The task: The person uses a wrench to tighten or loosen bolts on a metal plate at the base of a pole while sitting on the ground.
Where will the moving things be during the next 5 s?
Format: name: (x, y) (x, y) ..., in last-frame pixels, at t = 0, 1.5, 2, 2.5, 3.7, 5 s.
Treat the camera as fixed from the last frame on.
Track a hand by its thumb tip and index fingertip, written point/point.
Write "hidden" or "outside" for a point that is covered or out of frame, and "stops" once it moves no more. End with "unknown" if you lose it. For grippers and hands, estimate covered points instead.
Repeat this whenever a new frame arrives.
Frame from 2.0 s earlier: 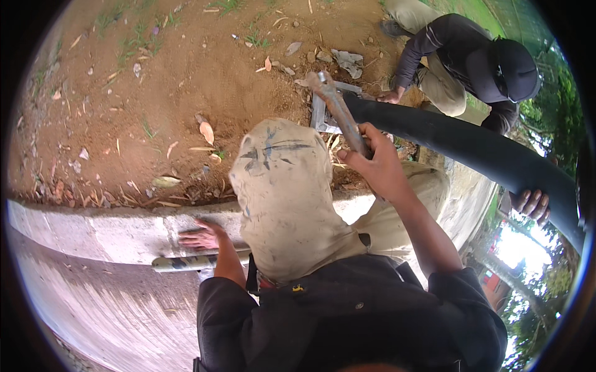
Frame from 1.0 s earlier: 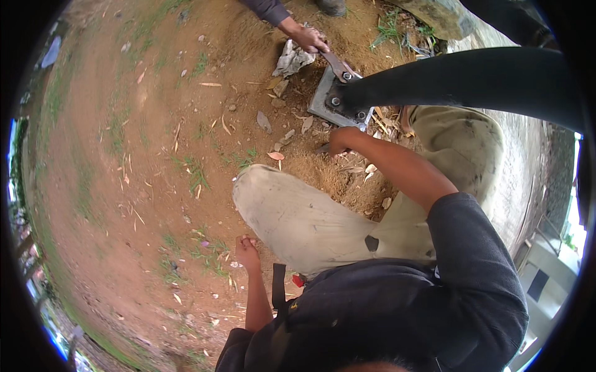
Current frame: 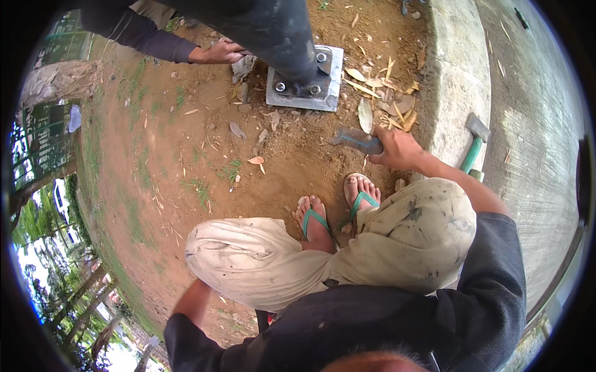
flat rusty open-end wrench: (359, 141) (352, 89) (348, 129) (355, 90) (319, 150) (324, 143)
steel hex nut: (316, 90) (323, 87) (327, 87) (325, 88) (333, 84) (329, 78)
left hand: (269, 237)/(267, 233) (344, 90)/(347, 89) (339, 118)/(350, 119) (348, 93)/(358, 92) (319, 127)/(317, 141) (322, 120)/(325, 126)
right hand: (374, 157)/(382, 138) (372, 107)/(370, 81) (346, 155)/(362, 136) (377, 110)/(375, 87) (336, 92)/(332, 84) (318, 85)/(336, 83)

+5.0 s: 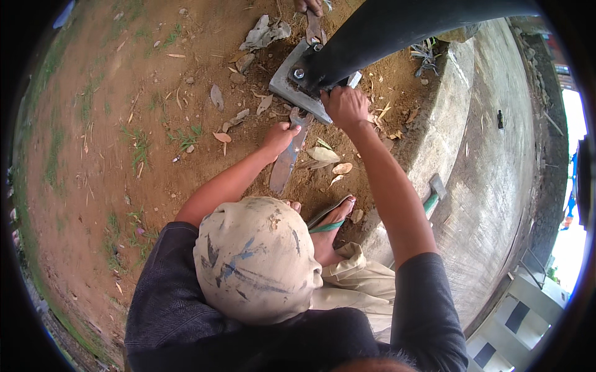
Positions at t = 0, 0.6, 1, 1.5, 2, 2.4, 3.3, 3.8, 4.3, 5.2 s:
flat rusty open-end wrench: (290, 152) (289, 154) (289, 154) (288, 152) (291, 154) (290, 154) (289, 153) (280, 154) (293, 151) (342, 132)
left hand: (298, 129)/(296, 136) (296, 130)/(294, 137) (298, 129)/(296, 136) (296, 129)/(294, 137) (297, 130)/(296, 137) (297, 129)/(295, 137) (300, 128)/(298, 138) (288, 130)/(289, 137) (298, 121)/(299, 129) (334, 117)/(338, 117)
right hand: (324, 93)/(338, 100) (323, 96)/(337, 102) (321, 95)/(339, 102) (321, 92)/(338, 99) (319, 96)/(337, 100) (323, 97)/(336, 100) (323, 92)/(336, 103) (276, 244)/(270, 226) (337, 214)/(346, 191) (341, 162)/(355, 148)

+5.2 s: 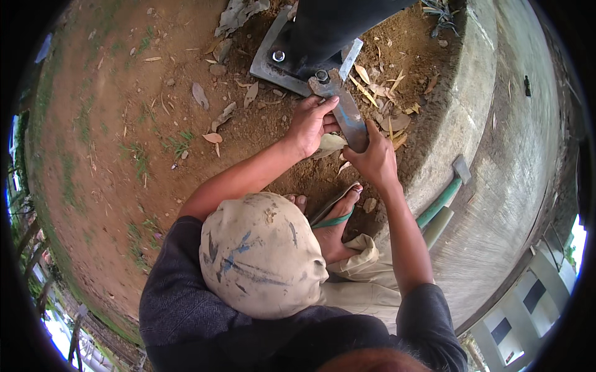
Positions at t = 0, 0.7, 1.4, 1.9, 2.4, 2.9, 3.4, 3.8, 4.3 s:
flat rusty open-end wrench: (346, 113) (298, 120) (344, 119) (343, 139) (337, 124) (350, 125) (328, 125) (341, 139) (336, 122)
left hand: (334, 98)/(339, 97) (315, 94)/(317, 98) (332, 93)/(337, 94) (335, 112)/(338, 113) (327, 97)/(333, 96) (339, 108)/(343, 109) (323, 101)/(329, 99) (332, 120)/(337, 123) (324, 100)/(329, 103)
right hand: (348, 149)/(364, 130) (268, 135)/(282, 131) (334, 147)/(340, 130) (331, 166)/(339, 152) (325, 150)/(333, 137) (347, 158)/(351, 141) (312, 149)/(320, 142) (331, 165)/(338, 155) (326, 145)/(333, 140)

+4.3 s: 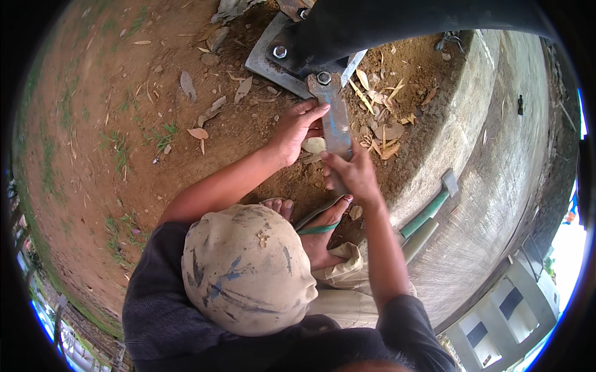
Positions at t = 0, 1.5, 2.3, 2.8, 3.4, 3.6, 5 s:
flat rusty open-end wrench: (335, 128) (350, 129) (337, 140) (368, 112) (310, 143) (344, 139) (325, 129)
left hand: (326, 105)/(330, 107) (341, 108)/(345, 113) (331, 117)/(335, 123) (353, 102)/(355, 108) (317, 114)/(322, 120) (337, 119)/(341, 124) (320, 107)/(325, 111)
right hand: (322, 152)/(330, 147) (342, 152)/(348, 148) (329, 161)/(331, 158) (373, 136)/(374, 129) (299, 157)/(299, 159) (338, 161)/(341, 159) (317, 145)/(314, 148)

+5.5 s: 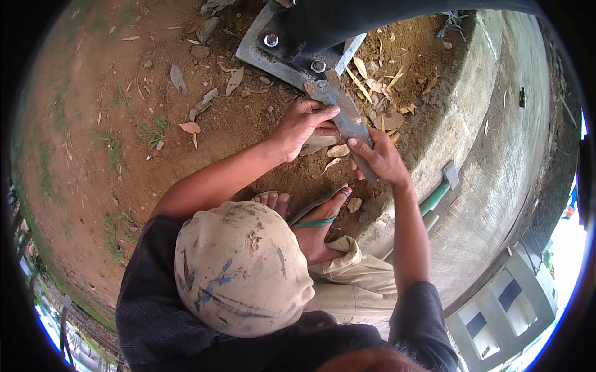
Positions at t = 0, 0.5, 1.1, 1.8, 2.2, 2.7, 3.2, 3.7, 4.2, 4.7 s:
flat rusty open-end wrench: (347, 121) (356, 101) (324, 138) (297, 123) (353, 108) (302, 122) (352, 102) (305, 141) (355, 99) (346, 104)
left hand: (338, 108)/(341, 114) (338, 93)/(341, 99) (318, 119)/(323, 123) (306, 100)/(309, 104) (338, 96)/(342, 100) (301, 99)/(304, 106) (332, 95)/(337, 99) (315, 119)/(319, 122) (345, 93)/(348, 100) (297, 93)/(304, 84)
right hand: (350, 139)/(351, 140) (361, 117)/(363, 123) (322, 153)/(317, 162) (288, 136)/(278, 144) (359, 121)/(358, 133) (294, 137)/(283, 144) (357, 112)/(359, 125) (302, 152)/(292, 161) (364, 107)/(367, 123) (354, 115)/(356, 130)

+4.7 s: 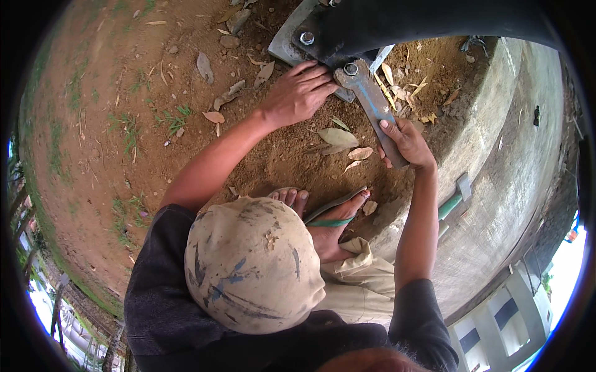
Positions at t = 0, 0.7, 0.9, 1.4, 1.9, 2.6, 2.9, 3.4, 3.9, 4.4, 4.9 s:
flat rusty open-end wrench: (374, 108) (374, 104) (377, 107) (376, 109) (365, 106) (363, 107) (343, 109) (337, 139) (391, 102) (386, 113) (329, 132)
steel hex nut: (350, 70) (347, 65) (351, 65) (347, 61) (338, 59) (345, 63) (337, 61) (349, 71) (358, 68) (360, 74) (355, 71)
left hand: (327, 93)/(335, 84) (272, 55)/(274, 42) (272, 57)/(270, 33) (230, 40)/(232, 40) (270, 124)/(271, 120) (308, 169)/(295, 177) (311, 94)/(311, 103) (347, 118)/(348, 126) (382, 97)/(388, 101) (379, 105)/(385, 113) (344, 110)/(339, 120)
right hand: (382, 120)/(381, 134) (381, 117)/(382, 132) (383, 117)/(383, 130) (381, 117)/(376, 129) (364, 130)/(362, 112) (361, 137)/(362, 124) (333, 140)/(335, 129) (321, 155)/(323, 156) (393, 124)/(399, 131) (388, 129)/(391, 135) (317, 140)/(310, 148)

